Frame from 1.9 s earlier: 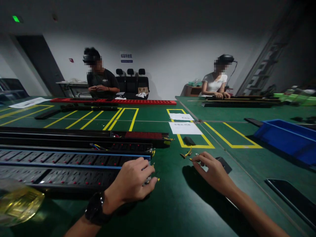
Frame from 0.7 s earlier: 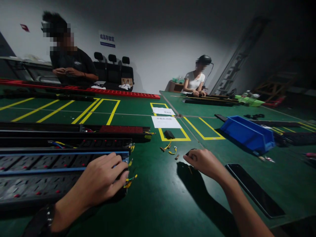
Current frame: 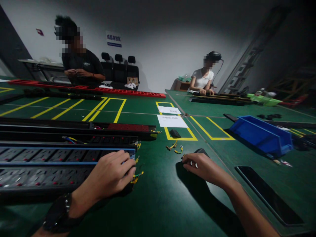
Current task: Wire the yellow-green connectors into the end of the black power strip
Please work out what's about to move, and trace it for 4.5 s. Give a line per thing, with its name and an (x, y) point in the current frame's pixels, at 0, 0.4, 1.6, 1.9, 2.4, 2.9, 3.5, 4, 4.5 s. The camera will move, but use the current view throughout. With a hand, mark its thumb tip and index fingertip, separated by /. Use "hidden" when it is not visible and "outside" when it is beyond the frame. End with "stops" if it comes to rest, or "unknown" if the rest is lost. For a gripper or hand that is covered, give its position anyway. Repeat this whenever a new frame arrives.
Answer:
left hand: (132, 167)/(132, 169) (134, 167)/(135, 170) (134, 166)/(136, 166) (135, 169)/(136, 170) (136, 173)/(137, 174) (135, 173)/(136, 174) (136, 175)/(134, 178) (140, 183)/(139, 181) (137, 177)/(135, 178)
right hand: (185, 164)/(182, 165) (175, 167)/(177, 166) (146, 175)/(143, 176) (146, 175)/(143, 177) (145, 175)/(144, 176) (145, 175)/(143, 176) (144, 175)/(144, 177) (144, 174)/(145, 178) (144, 173)/(144, 175)

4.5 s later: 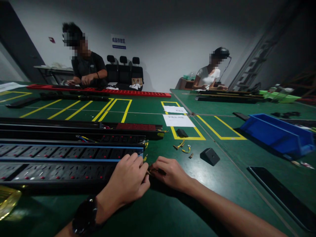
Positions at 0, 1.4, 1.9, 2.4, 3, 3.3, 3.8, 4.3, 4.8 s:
black terminal block: (182, 133) (182, 133) (182, 133) (182, 133) (182, 133) (182, 133) (182, 133) (181, 133) (189, 137)
black square end cap: (210, 156) (210, 156) (211, 151) (212, 148) (219, 139) (206, 137) hidden hidden hidden
right hand: (152, 171)/(152, 172) (157, 169)/(155, 164) (199, 143)/(200, 137) (205, 153)/(205, 143) (214, 140)/(217, 136) (201, 137)/(202, 132) (190, 138)/(190, 131) (184, 137)/(181, 138) (193, 137)/(192, 128)

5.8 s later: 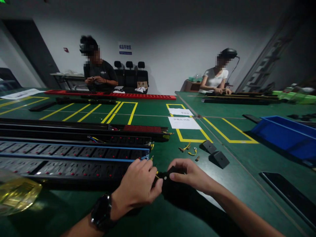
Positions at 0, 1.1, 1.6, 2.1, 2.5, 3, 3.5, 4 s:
black terminal block: (166, 176) (160, 171) (160, 174) (159, 176) (159, 176) hidden hidden hidden
small copper connector: (197, 159) (197, 159) (197, 159) (197, 157) (196, 156) (181, 159) (178, 159) (181, 161)
left hand: (158, 178)/(154, 179) (154, 177)/(153, 178) (153, 177)/(153, 178) (153, 177)/(153, 179) (153, 176)/(153, 179) (155, 177)/(153, 178) (157, 172)/(151, 176) (156, 169)/(151, 177)
right hand: (169, 177)/(168, 175) (161, 172)/(156, 168) (162, 174)/(157, 171) (188, 151)/(186, 150) (199, 158)/(194, 159) (179, 161)/(177, 163) (181, 157)/(180, 159) (198, 148)/(192, 145)

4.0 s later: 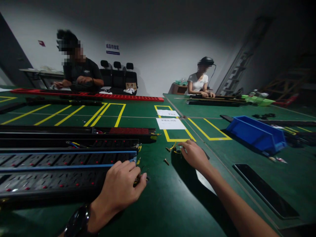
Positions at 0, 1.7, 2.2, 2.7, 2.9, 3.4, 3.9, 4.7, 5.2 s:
curved yellow-green wire: (178, 151) (181, 148) (177, 146) (180, 141) (169, 152) (155, 166) (146, 165) (148, 174) (148, 175)
left hand: (143, 172)/(138, 180) (142, 171)/(139, 180) (142, 171)/(138, 180) (142, 171)/(139, 179) (143, 170)/(143, 172) (148, 174)/(148, 179) (140, 166)/(140, 173) (152, 180)/(154, 182) (151, 178)/(152, 180)
right hand: (183, 148)/(178, 145) (185, 148)/(180, 150) (181, 147)/(180, 150) (181, 140)/(180, 144) (172, 150)/(170, 151) (159, 165)/(158, 167) (156, 167)/(158, 165) (159, 164)/(155, 170) (158, 166)/(155, 172)

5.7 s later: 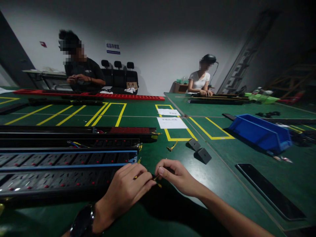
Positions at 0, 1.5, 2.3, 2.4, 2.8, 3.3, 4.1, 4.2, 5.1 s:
curved yellow-green wire: (149, 177) (156, 173) (155, 175) (156, 175) (156, 176) (155, 179) (136, 178) stops
left hand: (153, 180)/(151, 183) (148, 177)/(151, 174) (150, 178)/(152, 176) (150, 178)/(153, 174) (151, 181)/(151, 181) (153, 183)/(152, 186) (134, 156)/(137, 155) (135, 156)/(137, 156) (137, 160)/(141, 159)
right hand: (157, 170)/(156, 177) (154, 178)/(157, 173) (159, 173)/(152, 171) (159, 173)/(152, 170) (160, 172)/(155, 174) (160, 175)/(155, 177) (161, 167)/(156, 167) stops

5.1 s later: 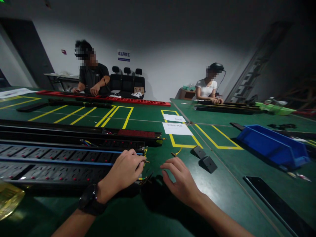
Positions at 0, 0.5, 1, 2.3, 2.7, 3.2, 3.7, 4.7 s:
black square end cap: (208, 164) hidden hidden (162, 166) (161, 167) (159, 166) (163, 166) (150, 167)
right hand: (166, 170)/(161, 170) (197, 144)/(197, 138) (200, 153)/(202, 153) (164, 175)/(162, 157) (162, 176)/(162, 164) (168, 170)/(163, 165) (169, 171)/(166, 173) (159, 176)/(147, 167)

